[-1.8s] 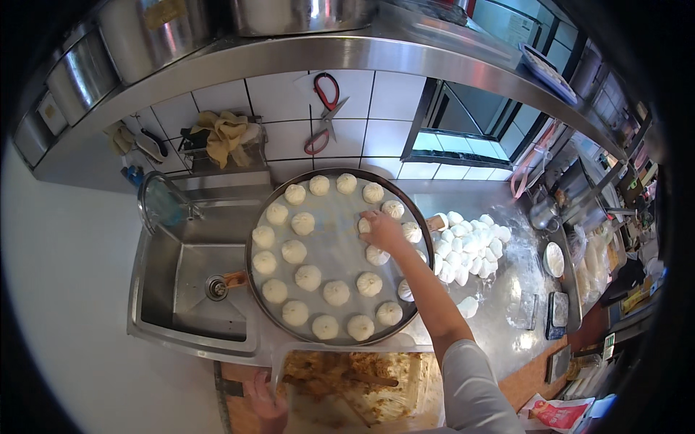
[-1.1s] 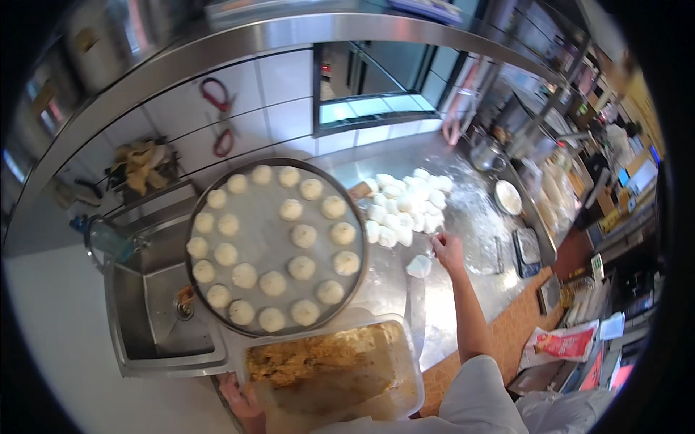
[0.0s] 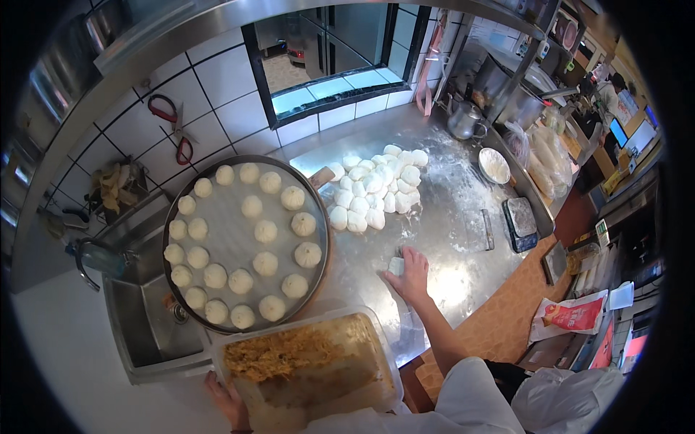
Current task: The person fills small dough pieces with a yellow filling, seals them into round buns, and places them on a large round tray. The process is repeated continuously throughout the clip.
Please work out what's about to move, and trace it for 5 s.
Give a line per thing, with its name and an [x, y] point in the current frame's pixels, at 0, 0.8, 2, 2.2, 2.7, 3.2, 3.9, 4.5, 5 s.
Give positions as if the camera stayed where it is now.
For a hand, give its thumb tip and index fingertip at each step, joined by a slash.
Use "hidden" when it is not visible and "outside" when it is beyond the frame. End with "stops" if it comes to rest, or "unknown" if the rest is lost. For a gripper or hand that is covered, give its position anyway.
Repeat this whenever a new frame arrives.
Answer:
white dough piece: [399, 266] [391, 267] [396, 270] [394, 271] [393, 267] [395, 282] [267, 404] [245, 417] [246, 420]
flat filling spatula: [309, 389] [309, 389] [309, 389] [309, 389] [309, 389] [309, 389] [312, 383] [319, 369] [302, 361]
left hand: [228, 378]/[215, 373] [228, 378]/[217, 374] [228, 379]/[215, 372] [228, 379]/[215, 373] [230, 378]/[216, 371] [241, 383]/[227, 371] [265, 397]/[274, 386] [241, 412]/[246, 400] [238, 414]/[244, 404]
right hand: [387, 269]/[400, 247] [372, 243]/[385, 225] [383, 238]/[391, 221] [379, 245]/[386, 227] [392, 262]/[399, 248] [390, 282]/[395, 279] [314, 391]/[316, 378] [327, 386]/[320, 378] [317, 372]/[290, 365]

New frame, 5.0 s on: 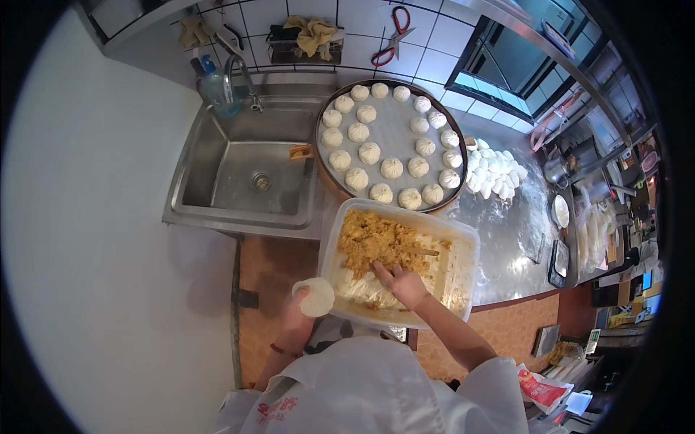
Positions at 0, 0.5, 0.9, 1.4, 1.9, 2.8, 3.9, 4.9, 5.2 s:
white dough piece: [314, 296] [311, 301] [309, 300] [306, 305] [306, 305] [306, 304] [368, 268] [329, 289] [307, 292]
flat filling spatula: [379, 268] [374, 271] [366, 277] [381, 273] [370, 266] [352, 297] [386, 281] [404, 284] [395, 296]
left hand: [304, 288]/[313, 281] [300, 294]/[315, 288] [298, 292]/[314, 286] [293, 296]/[309, 292] [291, 295]/[309, 293] [290, 294]/[309, 291] [353, 254]/[368, 250] [313, 277]/[330, 273] [292, 282]/[309, 276]
right hand: [394, 281]/[378, 263] [386, 287]/[372, 270] [384, 298]/[369, 281] [393, 287]/[379, 271] [381, 284]/[368, 266] [368, 305]/[355, 295] [399, 301]/[397, 285] [410, 288]/[406, 277] [403, 300]/[399, 295]

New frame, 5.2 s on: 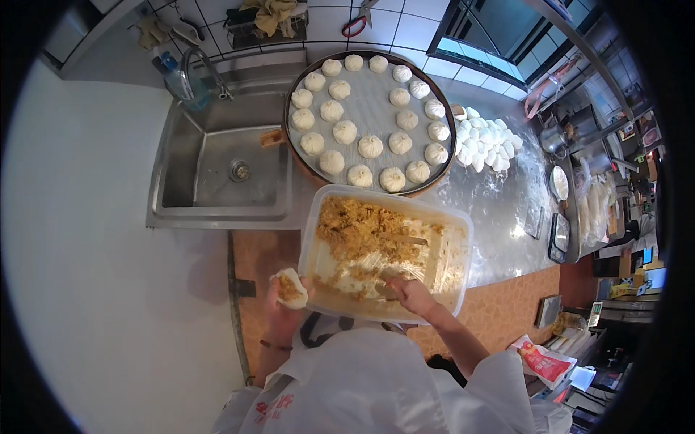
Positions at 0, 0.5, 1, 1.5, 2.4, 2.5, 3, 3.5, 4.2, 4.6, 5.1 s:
white dough piece: [289, 289] [290, 288] [286, 290] [325, 281] [345, 265] [346, 264] [348, 262] [344, 268] [286, 290] stops
flat filling spatula: [386, 282] [350, 289] [335, 285] [355, 275] [369, 276] [367, 276] [366, 280] [374, 283] [366, 298] [363, 285] [351, 291]
left hand: [272, 279]/[289, 272] [273, 281]/[290, 272] [269, 283]/[285, 274] [306, 266]/[323, 259] [342, 262]/[347, 248] [342, 261]/[348, 247] [325, 248]/[352, 243] [338, 258]/[346, 250] [268, 280]/[284, 273] stops
right hand: [393, 286]/[389, 281] [369, 295]/[368, 295] [349, 290]/[347, 290] [379, 288]/[371, 276] [383, 297]/[379, 282] [381, 300]/[377, 284] [384, 304]/[378, 292] [394, 299]/[391, 287] [385, 303]/[379, 299] [378, 292]/[372, 290] [363, 297]/[357, 294]

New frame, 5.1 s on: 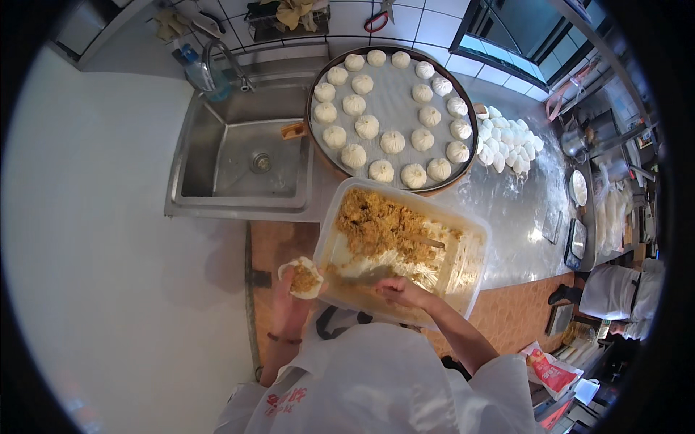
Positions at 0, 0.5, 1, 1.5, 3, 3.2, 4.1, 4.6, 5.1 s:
white dough piece: [302, 278] [345, 273] [357, 261] [363, 260] [362, 277] [360, 283] [401, 307] [435, 317] [440, 325]
flat filling spatula: [367, 286] [374, 276] [386, 276] [380, 275] [393, 261] hidden hidden hidden hidden
left hand: [288, 269]/[302, 262] [329, 260]/[345, 254] [343, 249]/[358, 240] [348, 250]/[363, 243] [356, 270]/[369, 260] [359, 276]/[369, 266] [404, 298]/[414, 279] [437, 309]/[443, 300] [441, 316]/[449, 309]
right hand: [379, 292]/[373, 290] [402, 294]/[393, 279] [402, 302]/[398, 283] [396, 297]/[393, 283] [396, 266]/[397, 256] [380, 278]/[377, 270] [415, 306]/[419, 301] [449, 324]/[452, 325] [450, 337]/[457, 334]

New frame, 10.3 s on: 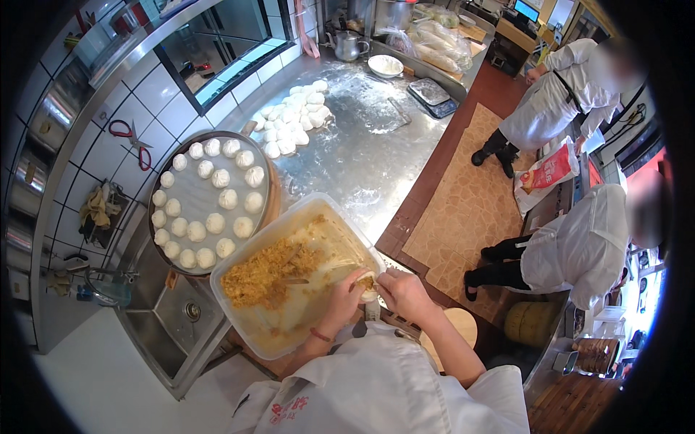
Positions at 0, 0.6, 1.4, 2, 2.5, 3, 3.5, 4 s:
left hand: [364, 284]/[370, 272] [369, 286]/[372, 274] [361, 273]/[370, 270] [345, 271]/[370, 272] [342, 267]/[365, 275] [346, 275]/[360, 275] [356, 278]/[363, 269] [339, 268]/[361, 276]
right hand: [378, 290]/[384, 285] [381, 288]/[387, 283] [377, 290]/[382, 286] [377, 290]/[380, 284] [373, 292]/[378, 288] [369, 293]/[375, 291] stops

